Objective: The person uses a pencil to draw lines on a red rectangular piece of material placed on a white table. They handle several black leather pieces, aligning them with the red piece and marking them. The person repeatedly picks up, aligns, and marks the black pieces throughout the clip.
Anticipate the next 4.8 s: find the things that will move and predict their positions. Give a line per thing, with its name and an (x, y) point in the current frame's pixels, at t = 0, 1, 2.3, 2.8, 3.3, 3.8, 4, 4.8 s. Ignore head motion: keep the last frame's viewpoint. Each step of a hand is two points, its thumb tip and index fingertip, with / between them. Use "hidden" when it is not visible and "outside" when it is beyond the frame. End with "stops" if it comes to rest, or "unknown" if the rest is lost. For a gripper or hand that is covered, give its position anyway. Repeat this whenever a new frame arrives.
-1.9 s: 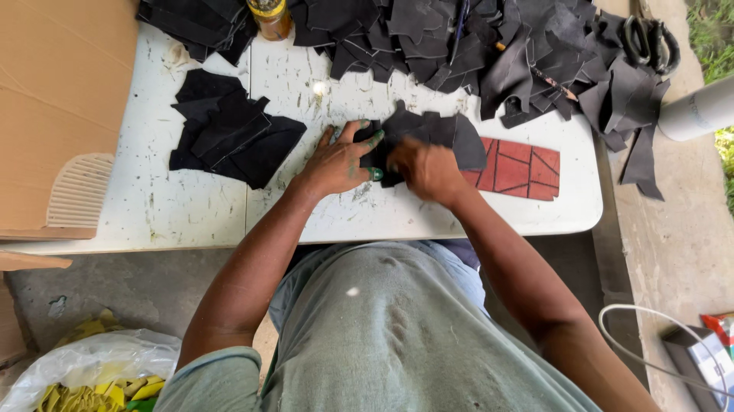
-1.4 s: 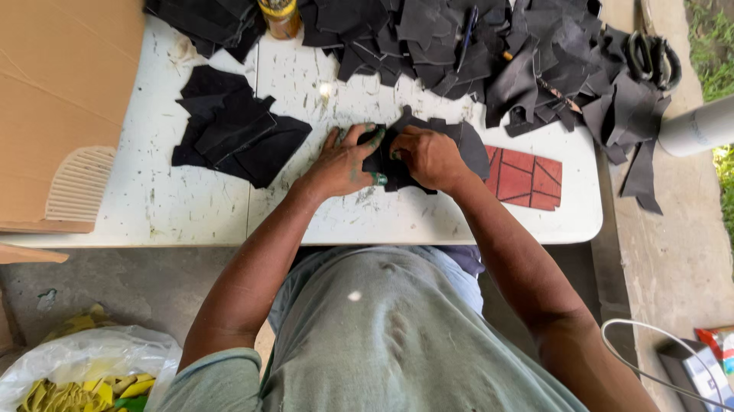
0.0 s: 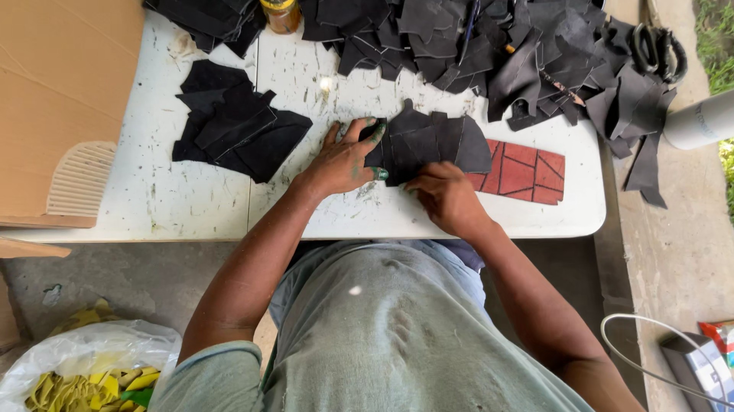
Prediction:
black leather patchwork panel: (422, 144) (422, 144) (426, 140) (428, 141) (430, 134) (428, 135) (406, 153) (397, 159)
left hand: (379, 175)/(381, 126) (372, 166)/(392, 144) (374, 164)/(386, 140) (371, 163)/(388, 140) (375, 166)/(386, 141) (369, 168)/(385, 144) (369, 165)/(385, 142) (375, 164)/(374, 137)
right hand: (418, 196)/(407, 186) (387, 211)/(392, 171) (390, 202)/(394, 164) (397, 209)/(397, 173) (397, 168)/(399, 165) (398, 172)/(401, 172) (407, 144)/(403, 130) (395, 141)/(397, 140)

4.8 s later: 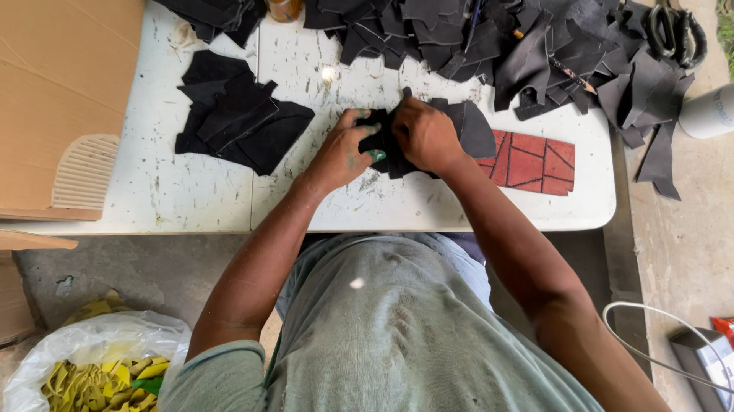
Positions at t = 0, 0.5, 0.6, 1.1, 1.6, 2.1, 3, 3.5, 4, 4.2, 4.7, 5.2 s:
black leather patchwork panel: (398, 151) (394, 149) (394, 150) (431, 123) (423, 141) (428, 143) (428, 112) (427, 114) (418, 124) (420, 120) (431, 121) (413, 170)
red template with black lines: (525, 162) (525, 162) (525, 162) (525, 162) (528, 165) (565, 161) (426, 143) (420, 147) (412, 155) (414, 155) (424, 153) (418, 124)
blue pen: (473, 25) (473, 25) (473, 25) (473, 25) (473, 25) (473, 25) outside (530, 44) (507, 59) stops
pencil with yellow ferrule and red eraser: (556, 63) (556, 63) (556, 63) (556, 63) (556, 63) (556, 63) (556, 63) (556, 63) (563, 62) (585, 47) (511, 122) (523, 96)
left hand: (376, 156)/(374, 129) (375, 157)/(376, 129) (374, 154)/(378, 127) (367, 150)/(380, 126) (372, 144)/(359, 113) (372, 139)/(364, 109) (378, 154)/(349, 117) (377, 147)/(364, 122) (364, 148)/(368, 127) (365, 148)/(368, 126) (372, 143)/(375, 122) (359, 128)/(356, 98)
right hand: (396, 133)/(398, 131) (395, 130)/(398, 126) (394, 129)/(396, 121) (393, 175)/(392, 145) (484, 185)/(501, 163) (587, 165)/(612, 155) (484, 49)/(486, 17) (531, 51)/(516, 56) (583, 78)/(571, 45) (593, 72)/(591, 55) (487, 166)/(486, 133) (482, 125)/(482, 128)

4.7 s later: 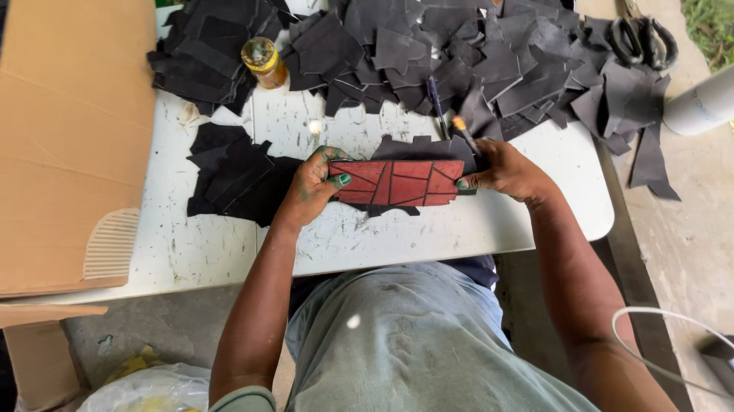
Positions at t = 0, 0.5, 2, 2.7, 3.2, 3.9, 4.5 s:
black leather patchwork panel: (401, 152) (391, 199) (389, 122) (388, 124) (388, 125) (383, 125) (392, 134)
red template with black lines: (396, 183) (385, 158) (396, 165) (396, 164) (397, 164) (392, 165) (399, 161)
pencil with yellow ferrule and red eraser: (471, 144) (474, 121) (491, 137) (487, 138) (498, 142) (495, 138) (495, 145)
left hand: (349, 180)/(349, 161) (333, 169)/(328, 142) (341, 173)/(336, 137) (337, 168)/(331, 140) (334, 168)/(328, 137) (331, 169)/(324, 143) (329, 169)/(322, 152)
right hand: (462, 186)/(458, 155) (449, 150)/(451, 152) (467, 152)/(472, 157) (467, 154)/(470, 157) (472, 154)/(475, 166) (470, 154)/(485, 166) (470, 150)/(478, 161)

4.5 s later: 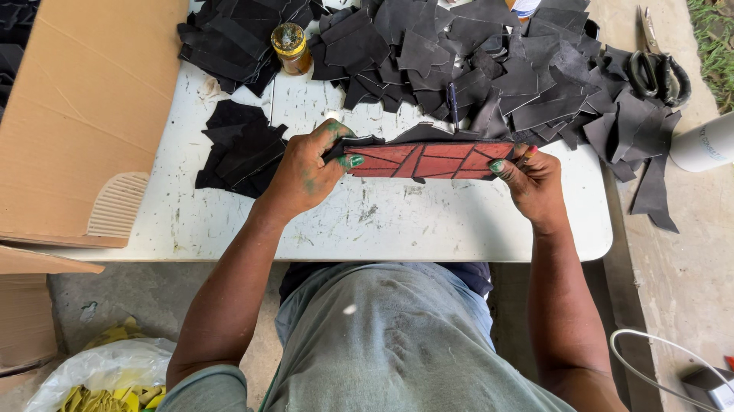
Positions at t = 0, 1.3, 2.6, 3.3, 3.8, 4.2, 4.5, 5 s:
black leather patchwork panel: (422, 134) (417, 127) (412, 126) (427, 125) (429, 129) (409, 128) stops
pencil with yellow ferrule and red eraser: (524, 157) (535, 167) (530, 143) (536, 156) (538, 163) (527, 172) (522, 167) (521, 159)
left hand: (358, 158)/(353, 141) (362, 158)/(360, 132) (367, 163)/(361, 123) (365, 159)/(360, 142) (366, 163)/(359, 145) (356, 158)/(356, 135) (355, 159)/(356, 139) (355, 165)/(352, 144)

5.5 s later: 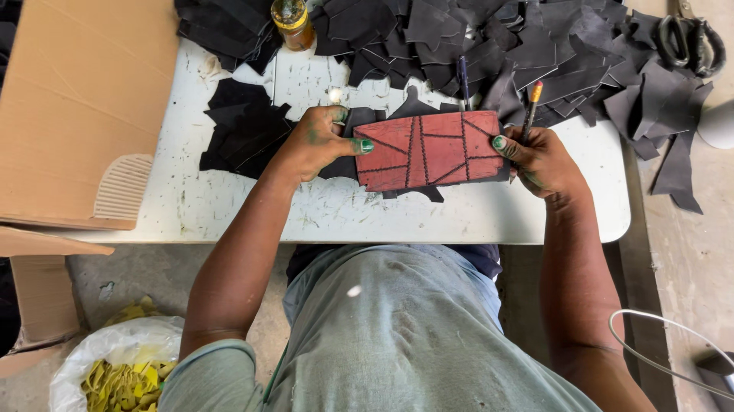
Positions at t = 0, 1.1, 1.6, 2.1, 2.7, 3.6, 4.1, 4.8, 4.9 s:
black leather patchwork panel: (411, 110) (420, 114) (433, 112) (369, 167) (400, 207) (406, 133) (414, 123) (424, 114) (425, 106)
red template with black lines: (428, 150) (426, 157) (436, 157) (559, 141) (417, 173) (396, 169) (409, 160) (415, 152) (416, 146)
pencil with yellow ferrule and red eraser: (526, 126) (523, 128) (513, 151) (668, 150) (481, 134) (487, 131) (491, 126) (531, 126) (537, 125)
left hand: (367, 150)/(370, 124) (369, 152)/(362, 130) (374, 140)/(377, 117) (424, 98)/(411, 112) (336, 170)/(339, 149) (342, 149)/(337, 121) (351, 141)/(352, 119) (355, 134)/(352, 114) (355, 132)/(350, 114)
right hand: (499, 140)/(499, 151) (487, 149)/(500, 133) (489, 165)/(504, 148) (619, 158)/(618, 158) (465, 157)/(469, 156) (464, 158)/(467, 149) (474, 153)/(474, 146) (488, 147)/(496, 132) (494, 144)/(497, 124)

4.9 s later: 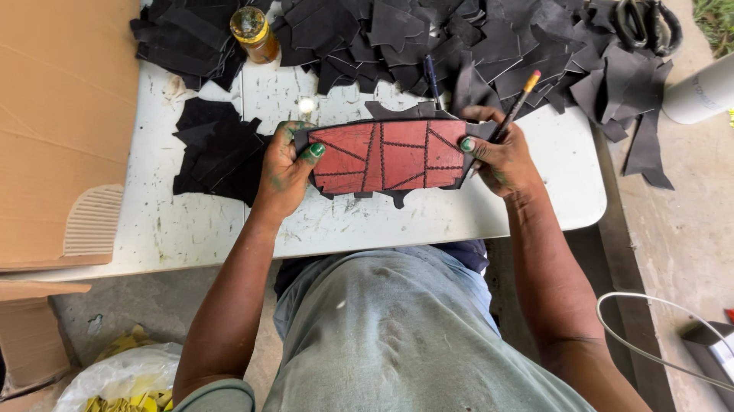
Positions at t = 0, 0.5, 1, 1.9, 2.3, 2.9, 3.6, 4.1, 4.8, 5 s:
black leather patchwork panel: (390, 114) (397, 194) (397, 195) (402, 199) (401, 196) (400, 118) (406, 199) (405, 197) (401, 119) (404, 115)
red template with black lines: (387, 156) (391, 152) (392, 153) (394, 157) (397, 156) (392, 158) (398, 157) (397, 156) (397, 156) (404, 154)
pencil with yellow ferrule and red eraser: (505, 122) (495, 119) (496, 117) (498, 119) (505, 116) (507, 116) (501, 115) (505, 117) (528, 109) (529, 107)
left hand: (322, 148)/(316, 130) (326, 147)/(324, 126) stops
right hand: (464, 146)/(465, 125) (452, 145)/(453, 134) (452, 149)/(455, 135) (455, 155)/(459, 134) (458, 154)/(462, 134) (456, 157)/(465, 138) (460, 150)/(462, 130) (463, 152)/(468, 140) (473, 149)/(475, 134) (475, 146)/(478, 133)

